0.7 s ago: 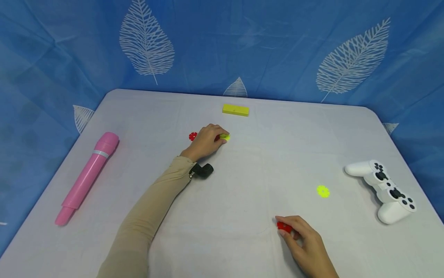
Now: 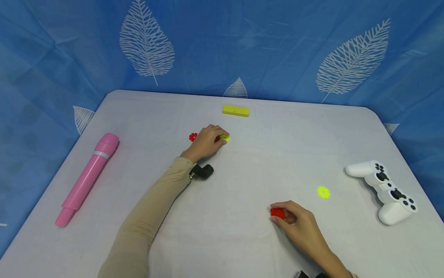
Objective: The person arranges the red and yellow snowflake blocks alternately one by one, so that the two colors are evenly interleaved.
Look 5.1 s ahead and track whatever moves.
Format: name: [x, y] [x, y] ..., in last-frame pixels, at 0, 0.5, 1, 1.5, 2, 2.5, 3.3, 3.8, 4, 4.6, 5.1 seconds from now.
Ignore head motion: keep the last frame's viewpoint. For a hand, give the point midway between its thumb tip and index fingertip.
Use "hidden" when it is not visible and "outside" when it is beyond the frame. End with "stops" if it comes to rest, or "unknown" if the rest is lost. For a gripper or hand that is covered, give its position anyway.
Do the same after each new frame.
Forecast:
red snowflake block: [277, 212] [267, 189] [252, 145] [236, 132] [236, 134] [234, 135] [235, 139] stops
left hand: [229, 138] [229, 139] [229, 139] [229, 139] [229, 138] [229, 138] [238, 139] [241, 140] stops
right hand: [274, 215] [264, 190] [250, 145] [235, 132] [235, 134] [234, 135] [245, 138] [260, 145] [273, 153] [319, 180] [326, 185]

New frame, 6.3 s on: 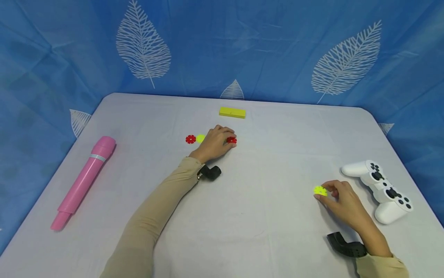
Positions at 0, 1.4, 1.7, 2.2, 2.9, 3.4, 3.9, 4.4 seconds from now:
yellow snowflake block: [320, 191] [319, 195] [317, 195] [295, 194] [256, 161] [245, 142] [243, 138] hidden
right hand: [323, 192] [314, 195] [311, 196] [289, 196] [253, 160] [246, 138] [243, 134] unknown

